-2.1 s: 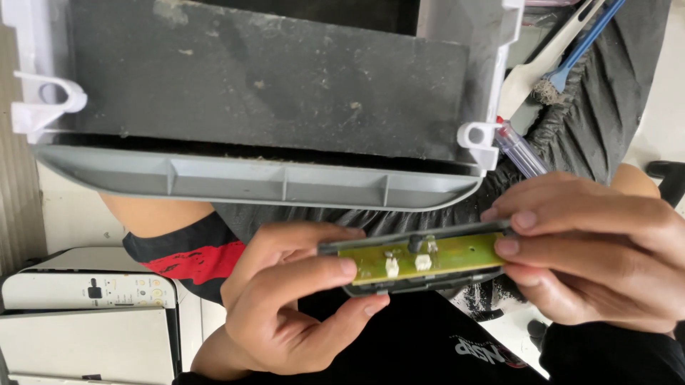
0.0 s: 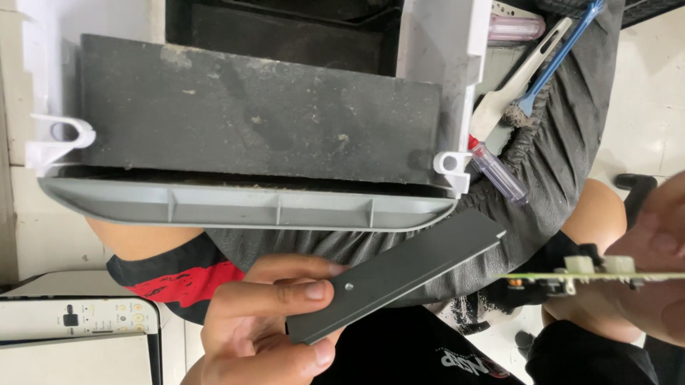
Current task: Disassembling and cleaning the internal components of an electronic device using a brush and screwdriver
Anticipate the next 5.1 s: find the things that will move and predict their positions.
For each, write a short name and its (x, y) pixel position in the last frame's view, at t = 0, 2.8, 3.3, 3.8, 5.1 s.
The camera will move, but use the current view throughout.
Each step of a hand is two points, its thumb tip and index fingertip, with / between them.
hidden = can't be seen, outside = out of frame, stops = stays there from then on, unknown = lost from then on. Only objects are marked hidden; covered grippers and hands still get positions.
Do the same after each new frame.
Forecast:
yellow-green circuit board: (594, 276) hidden (573, 262) (521, 211) (537, 271)
narrow gray plastic button panel: (396, 276) (412, 292) (418, 298) (402, 280) (415, 330)
left hand: (335, 353)/(317, 303) (355, 328)/(346, 345) (387, 340)/(369, 295) (359, 298)/(360, 266) (365, 331)/(371, 325)

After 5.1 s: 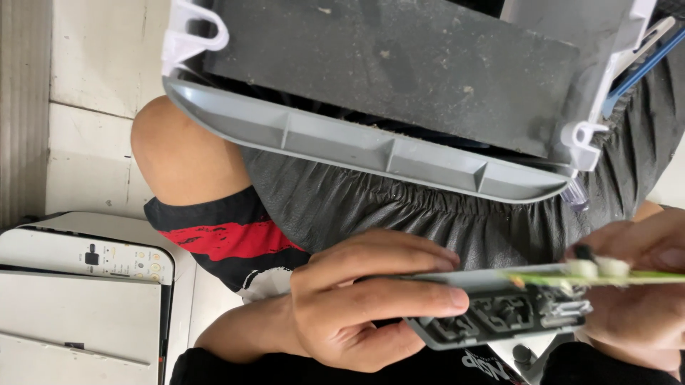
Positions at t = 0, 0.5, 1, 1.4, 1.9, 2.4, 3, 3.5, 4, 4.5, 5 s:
yellow-green circuit board: (594, 276) (570, 281) (562, 332) (541, 324) (519, 332) (499, 290) (494, 292) (490, 285) (489, 281) (484, 275) (489, 278)
narrow gray plastic button panel: (495, 306) (487, 291) (483, 299) (498, 316) (499, 324) (487, 293) (485, 295) (482, 290) (476, 284) stops
left hand: (430, 301)/(448, 293) (463, 344)/(442, 290) (469, 351)/(439, 269) (472, 360)/(446, 292) (460, 369)/(425, 308) (454, 343)/(403, 269) (456, 340)/(404, 276) (455, 334)/(403, 274) (449, 333)/(397, 272) (446, 325)/(391, 260) (452, 333)/(396, 266)
right hand: (579, 292)/(608, 310) outside/(647, 269) (636, 382)/(669, 348) outside/(639, 346) (631, 370)/(623, 356) (597, 313)/(597, 301) (579, 299)/(594, 308) (589, 320)/(583, 293) (576, 333)/(585, 271) (559, 308)/(567, 265) (555, 305)/(569, 266)

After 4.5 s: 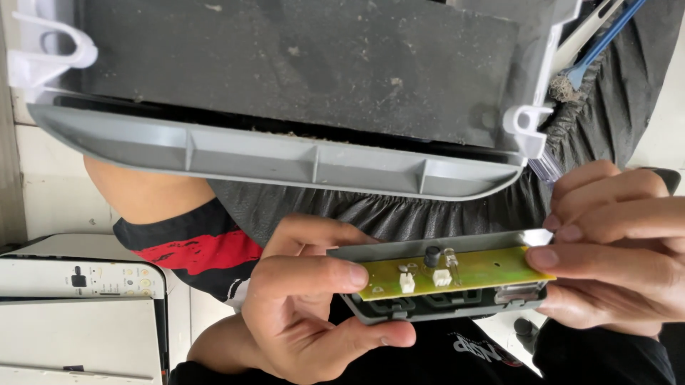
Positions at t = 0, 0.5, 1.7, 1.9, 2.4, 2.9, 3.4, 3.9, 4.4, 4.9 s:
yellow-green circuit board: (452, 273) (458, 275) (456, 268) (437, 263) (444, 267) (445, 266) (475, 274) (479, 276) stops
narrow gray plastic button panel: (441, 278) (446, 280) (446, 272) (430, 266) (429, 280) (436, 282) (461, 293) (465, 291) (465, 293) (467, 298)
left hand: (409, 334)/(345, 272) (415, 341)/(349, 278) (419, 335)/(361, 295) (414, 330)/(358, 289) (424, 337)/(375, 281) (414, 334)/(381, 285) (427, 352)/(392, 301) (432, 353)/(401, 304) (433, 362)/(401, 304) (437, 362)/(405, 306)
right hand: (535, 295)/(539, 251) (532, 292)/(543, 251) (520, 272)/(535, 229) (495, 290)/(544, 237) (426, 316)/(419, 246) (432, 327)/(427, 251) (448, 346)/(440, 273) (449, 351)/(442, 278) (449, 355)/(451, 274) (449, 360)/(449, 286)

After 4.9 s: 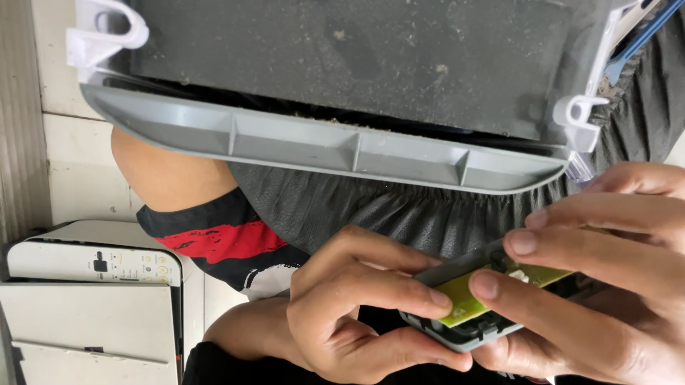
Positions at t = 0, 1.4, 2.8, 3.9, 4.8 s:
yellow-green circuit board: (514, 276) (525, 282) (487, 308) (486, 270) (465, 245)
narrow gray plastic button panel: (498, 293) (509, 293) (535, 268) (507, 241) (501, 204)
left hand: (466, 357)/(433, 298) (469, 356)/(439, 302) (379, 342)/(393, 308) (406, 297)/(397, 290) (399, 259)/(393, 260)
right hand: (474, 356)/(477, 280) (492, 354)/(487, 294) (584, 255)/(619, 285) (562, 242)/(599, 244) (548, 244)/(553, 215)

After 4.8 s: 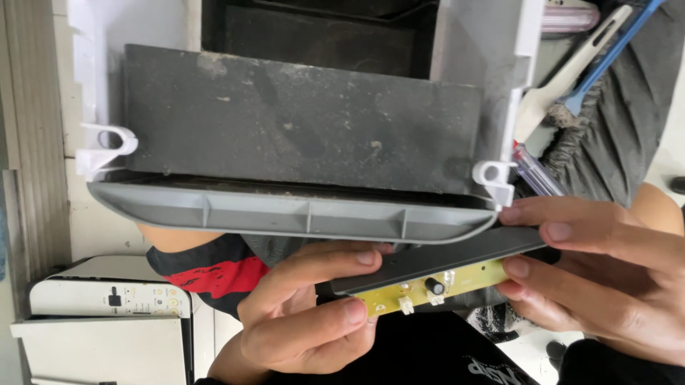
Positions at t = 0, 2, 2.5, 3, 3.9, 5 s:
yellow-green circuit board: (431, 287) outside outside outside outside outside
narrow gray plastic button panel: (439, 260) (449, 239) (440, 220) (431, 208) (414, 241) (414, 241)
left hand: (369, 303)/(359, 307) (401, 275)/(392, 271) (403, 256)/(386, 257) (400, 239)/(380, 249) (258, 315)/(112, 276) unknown
right hand: (515, 280)/(513, 254) outside outside outside outside outside

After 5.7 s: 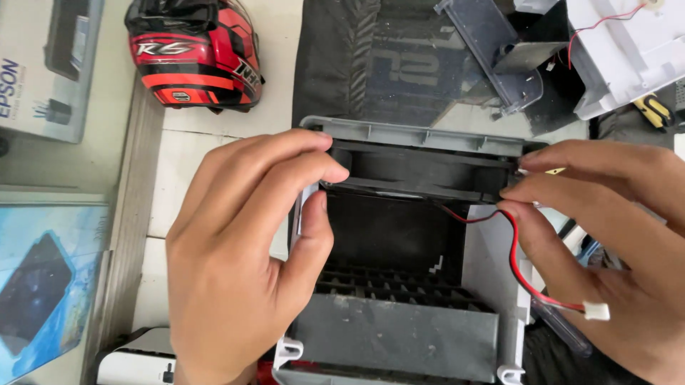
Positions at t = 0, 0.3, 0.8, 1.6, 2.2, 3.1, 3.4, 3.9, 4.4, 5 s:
black cooling fan with red wire: (420, 176) (425, 172) (417, 173) (414, 174) (411, 177) (412, 180) (416, 185) (400, 190) (403, 192) (409, 189)
left hand: (308, 185)/(340, 175) (306, 192)/(336, 175) (285, 204)/(287, 155) (292, 202)/(329, 145) (304, 204)/(331, 172) (324, 217)/(325, 187) (308, 230)/(313, 208) (288, 232)/(309, 213) (284, 226)/(317, 214) (300, 211)/(294, 163)
right hand: (524, 196)/(515, 190) (521, 211)/(505, 198) (513, 196)/(506, 199) (528, 205)/(506, 197) (510, 210)/(498, 206) (502, 218)/(500, 204) (479, 268)/(472, 194) (394, 193)/(370, 200) (390, 191)/(362, 191) (367, 194)/(350, 191)

